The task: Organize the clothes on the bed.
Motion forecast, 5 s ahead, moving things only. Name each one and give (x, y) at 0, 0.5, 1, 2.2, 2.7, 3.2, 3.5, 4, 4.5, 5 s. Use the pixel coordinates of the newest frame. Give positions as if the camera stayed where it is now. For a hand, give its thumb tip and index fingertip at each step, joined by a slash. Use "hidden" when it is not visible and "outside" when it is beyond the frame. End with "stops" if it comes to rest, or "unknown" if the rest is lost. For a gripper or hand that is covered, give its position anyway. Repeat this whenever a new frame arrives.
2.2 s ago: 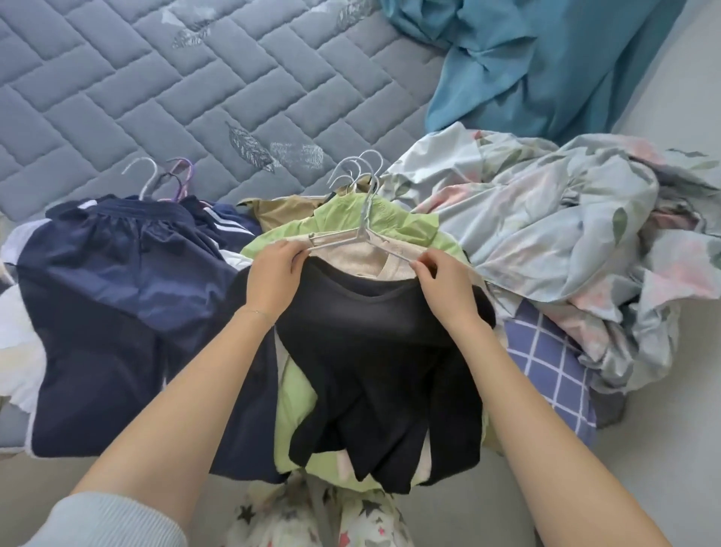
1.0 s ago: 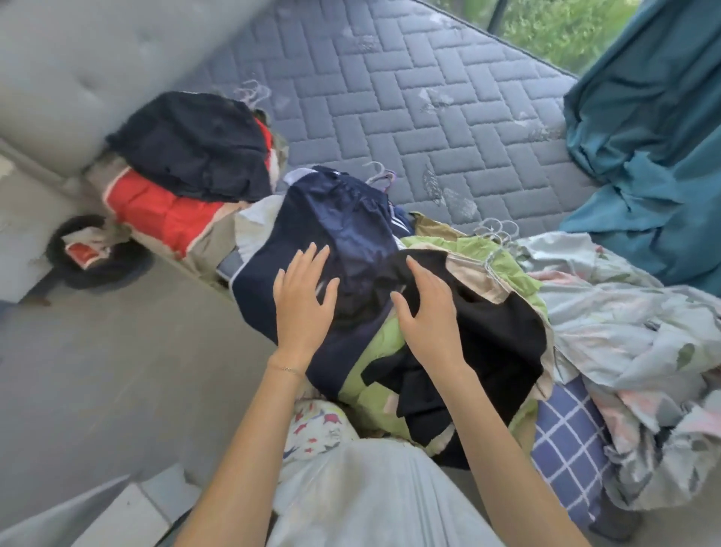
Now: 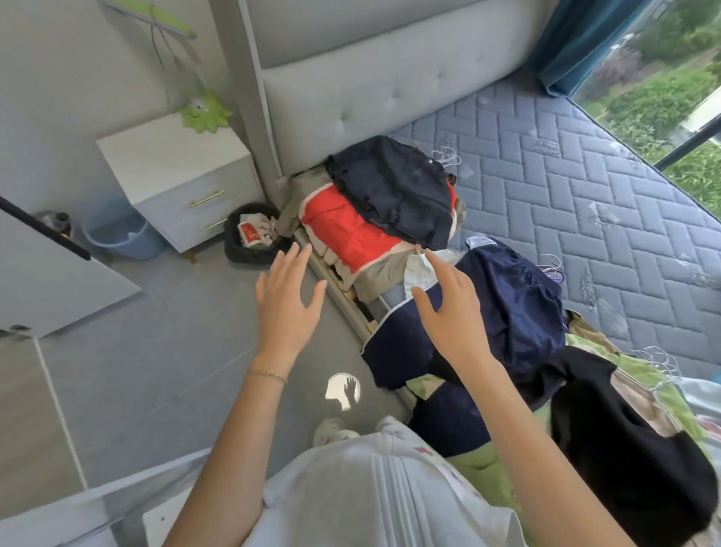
black pleated denim skirt: (392, 189) (392, 189) (392, 189) (392, 189) (396, 194) (392, 173) (387, 149) (362, 164) (396, 244) (452, 281)
left hand: (318, 277)/(305, 243) (311, 186)/(303, 160) (327, 116)/(325, 97) (401, 151)/(406, 144) (408, 146)/(407, 144) (396, 136)/(388, 137) (388, 107)/(378, 112) (380, 111)/(369, 113) (410, 190)/(396, 185) (464, 227)/(444, 220)
right hand: (415, 285)/(426, 251) (382, 194)/(392, 168) (380, 130)/(389, 114) (427, 171)/(443, 170) (433, 171)/(447, 175) (427, 155)/(427, 167) (420, 133)/(422, 142) (412, 148)/(407, 165) (448, 239)/(438, 262) (524, 272)/(515, 292)

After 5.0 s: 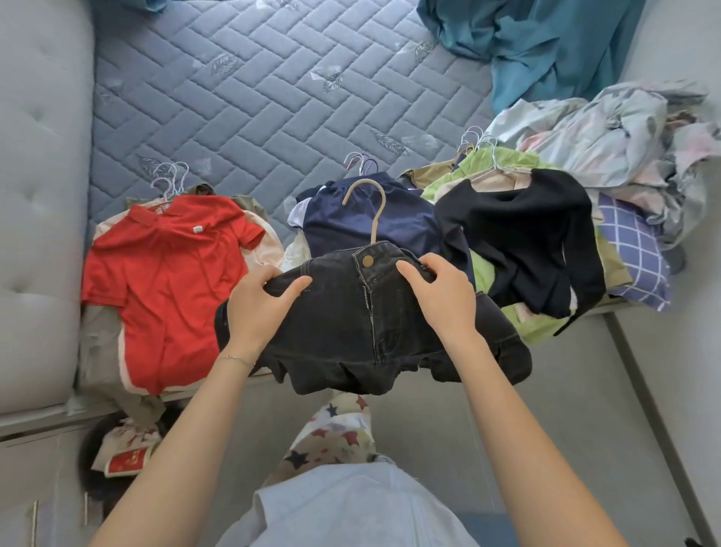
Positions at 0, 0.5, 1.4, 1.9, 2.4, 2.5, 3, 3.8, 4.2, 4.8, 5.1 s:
black pleated denim skirt: (360, 318) (377, 245) (371, 236) (379, 234) stops
red polo shirt: (169, 282) (169, 282) (169, 282) (169, 282) (169, 282) (169, 282) (169, 282) (169, 282) (169, 282) (197, 286) (188, 288)
left hand: (307, 274)/(284, 290) (333, 203)/(316, 217) (337, 196)/(327, 186) (327, 211)/(314, 194) (229, 299)/(195, 275) (184, 327)/(145, 304) outside (36, 268)/(15, 245) (118, 252)/(102, 236) (132, 223)/(127, 223) (123, 228)/(121, 236)
right hand: (403, 255)/(413, 271) (411, 184)/(419, 199) (381, 190)/(384, 182) (370, 192)/(373, 169) (310, 245)/(296, 213) (278, 258)/(260, 226) (114, 341)/(99, 300) (124, 239)/(121, 211) (167, 229)/(169, 208) (184, 214)/(193, 196) (178, 209)/(189, 206)

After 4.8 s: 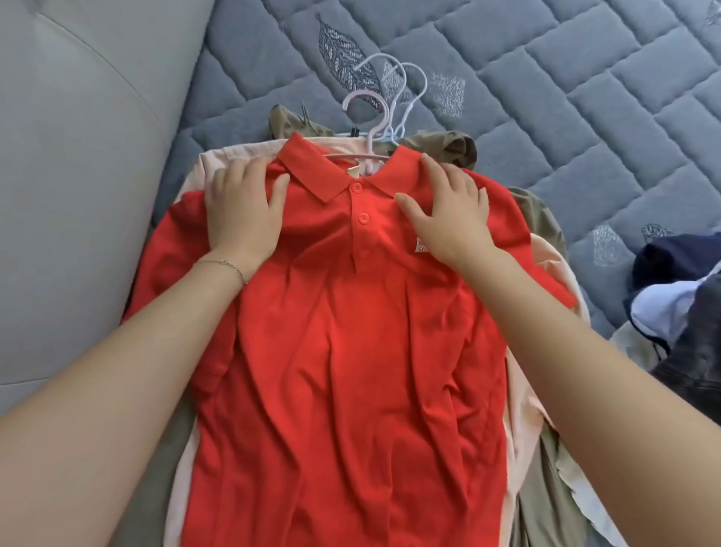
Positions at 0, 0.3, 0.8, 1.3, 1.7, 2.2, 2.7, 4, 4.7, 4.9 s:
red polo shirt: (355, 350) (356, 372) outside hidden hidden hidden hidden outside outside outside
left hand: (281, 174)/(264, 166) (278, 192)/(259, 207) unknown
right hand: (401, 193)/(428, 157) (425, 188)/(435, 184) unknown

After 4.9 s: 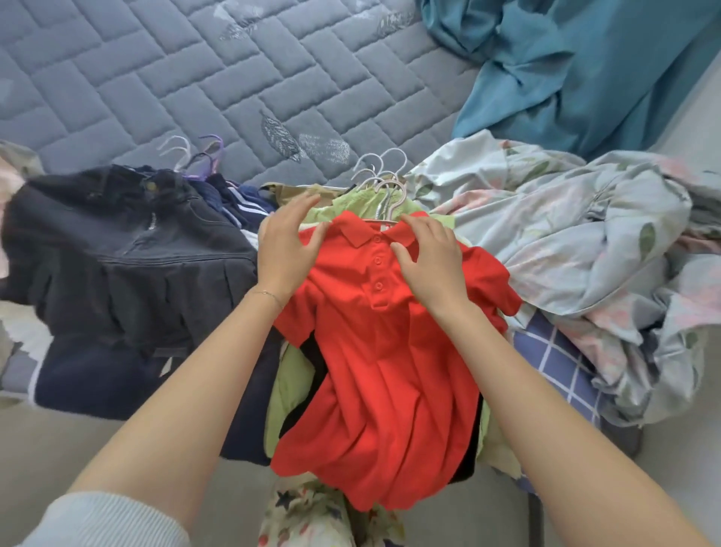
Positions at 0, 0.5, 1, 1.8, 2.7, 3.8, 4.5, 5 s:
left hand: (328, 221)/(321, 202) outside unknown
right hand: (393, 246)/(403, 219) (56, 510)/(57, 393) unknown

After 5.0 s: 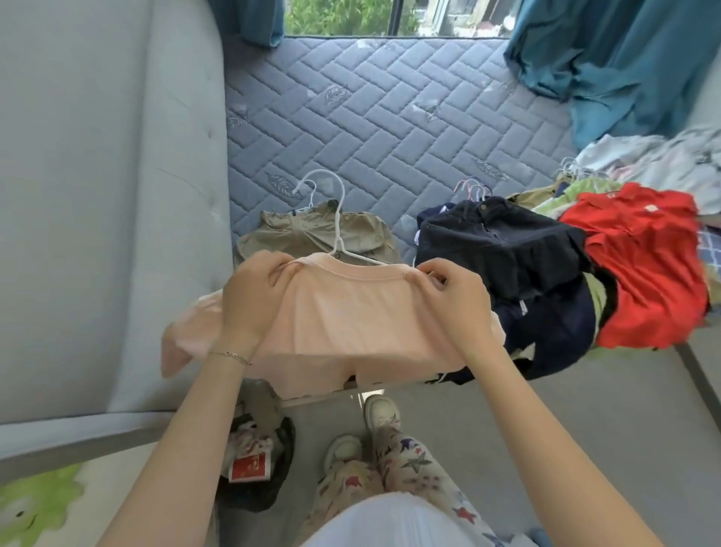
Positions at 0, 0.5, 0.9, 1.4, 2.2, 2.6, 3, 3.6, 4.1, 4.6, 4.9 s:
pale pink T-shirt: (344, 327) (439, 362) (568, 372) (701, 351) outside outside (646, 245) (633, 256) (696, 253) stops
left hand: (294, 263)/(293, 267) (432, 279)/(425, 284) (604, 295)/(595, 301) outside outside outside (622, 176)/(621, 181) (619, 190)/(608, 184) outside/(706, 194) outside (704, 474)/(674, 474)
right hand: (414, 268)/(416, 275) (580, 316)/(573, 322) outside outside outside outside (682, 165)/(680, 169) (653, 189)/(648, 180) outside outside outside

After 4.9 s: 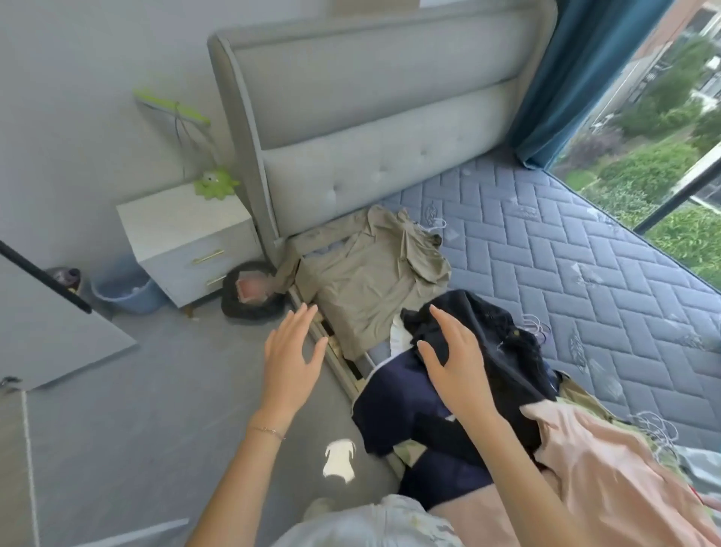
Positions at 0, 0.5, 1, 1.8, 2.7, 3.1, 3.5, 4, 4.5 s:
olive zip-up jacket: (366, 276) (366, 276) (366, 276) (366, 276) (387, 264) (386, 252) (378, 216) (343, 183) (324, 173)
left hand: (320, 330)/(312, 299) (325, 195)/(319, 171) (366, 134)/(366, 124) (399, 168)/(406, 162) (402, 223)/(401, 219) (393, 215)/(392, 214) (384, 172)/(381, 169) (356, 128)/(352, 127) (349, 108)/(345, 110)
right hand: (418, 337)/(428, 301) (384, 210)/(398, 184) (412, 157)/(427, 136) (421, 184)/(438, 175) (421, 240)/(434, 245) (415, 227)/(419, 240) (413, 188)/(414, 203) (383, 144)/(381, 163) (370, 125)/(367, 156)

